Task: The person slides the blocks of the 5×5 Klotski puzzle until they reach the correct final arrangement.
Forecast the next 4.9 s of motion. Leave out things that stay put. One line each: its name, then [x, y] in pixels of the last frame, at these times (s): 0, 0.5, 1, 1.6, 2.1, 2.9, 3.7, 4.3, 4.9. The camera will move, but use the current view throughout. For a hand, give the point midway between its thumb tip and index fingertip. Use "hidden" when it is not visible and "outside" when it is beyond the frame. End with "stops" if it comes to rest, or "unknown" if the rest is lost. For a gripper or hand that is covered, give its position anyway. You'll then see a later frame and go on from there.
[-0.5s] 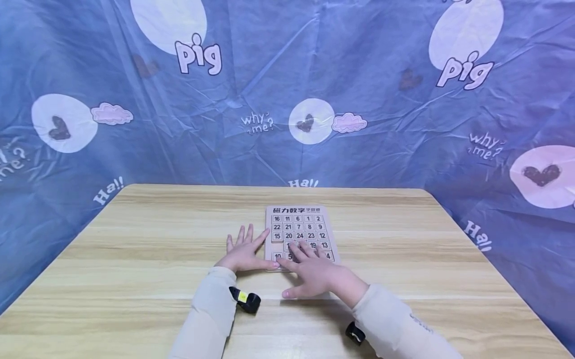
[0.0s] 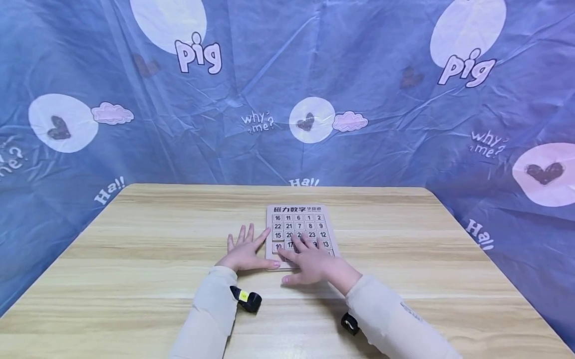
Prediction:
number 12 tile: [323, 235] [323, 235] [323, 235] [323, 235] [323, 235] [323, 235] [316, 235] stops
right hand: [284, 267] [302, 265] [331, 267] [288, 249] unknown

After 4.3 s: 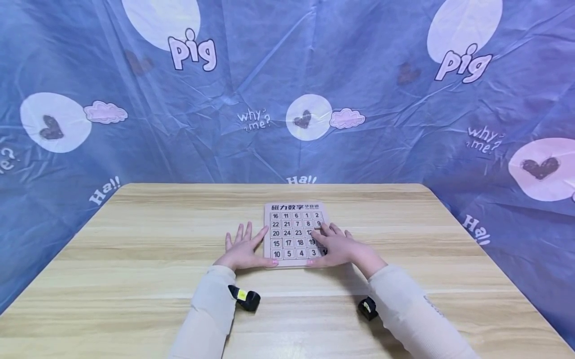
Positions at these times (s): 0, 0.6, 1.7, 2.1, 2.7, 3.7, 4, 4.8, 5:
number 10 tile: [277, 254] [277, 254] [277, 254] [278, 254] hidden hidden hidden [289, 254] [289, 254]
number 14 tile: [325, 252] [325, 252] [323, 242] stops
right hand: [315, 249] [333, 267] [321, 261] [282, 274] unknown

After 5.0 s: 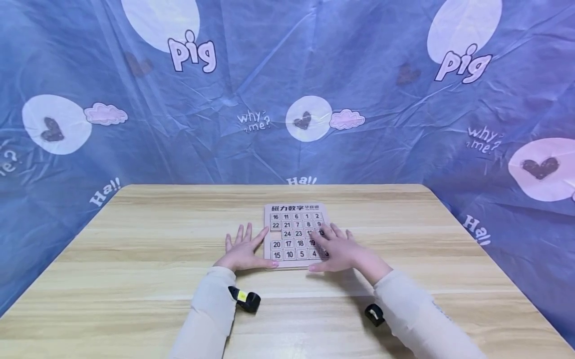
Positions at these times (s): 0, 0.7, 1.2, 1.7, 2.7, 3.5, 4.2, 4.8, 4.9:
number 15 tile: [278, 255] [278, 255] [278, 255] [278, 255] [278, 255] [280, 255] [290, 255] stops
number 24 tile: [287, 234] [280, 234] [276, 235] stops
right hand: [315, 252] [319, 248] [318, 248] [332, 272] [305, 255] [280, 273] [285, 265] [279, 255] [280, 256]

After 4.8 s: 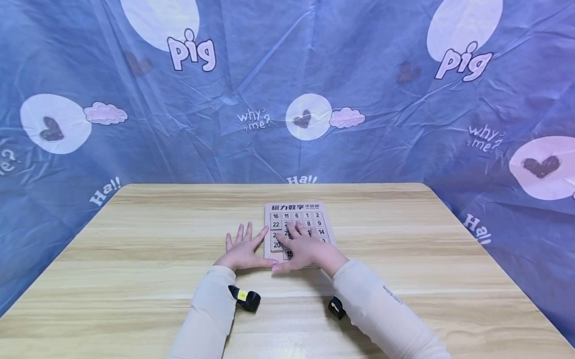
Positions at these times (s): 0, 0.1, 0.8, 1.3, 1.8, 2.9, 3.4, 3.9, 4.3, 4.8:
number 4 tile: [317, 253] [317, 253] [317, 253] [317, 253] [317, 253] [317, 253] [324, 247] [324, 244] stops
right hand: [279, 254] [280, 255] [282, 264] [316, 248] [318, 248] [326, 259] [329, 264] unknown

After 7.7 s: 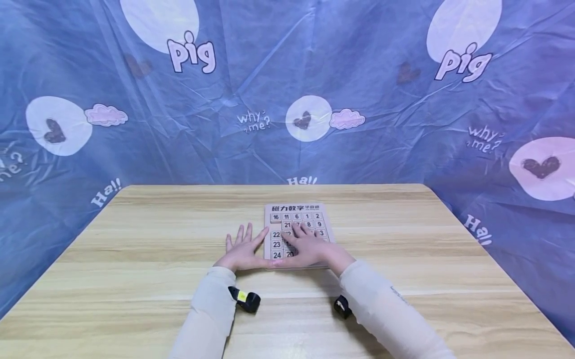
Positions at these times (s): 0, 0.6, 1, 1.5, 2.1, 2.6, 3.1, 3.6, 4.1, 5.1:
number 24 tile: [277, 255] [277, 255] [277, 255] [277, 255] [277, 255] [277, 255] [277, 255] [277, 255] [282, 255] [289, 255]

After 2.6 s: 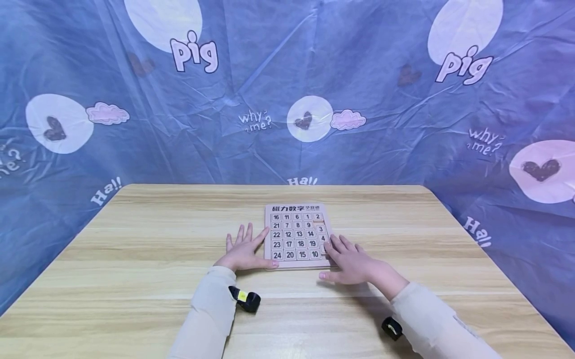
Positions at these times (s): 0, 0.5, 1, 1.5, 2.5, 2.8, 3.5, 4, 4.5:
number 24 tile: [278, 255] [278, 255] [278, 255] [283, 255] [290, 255] stops

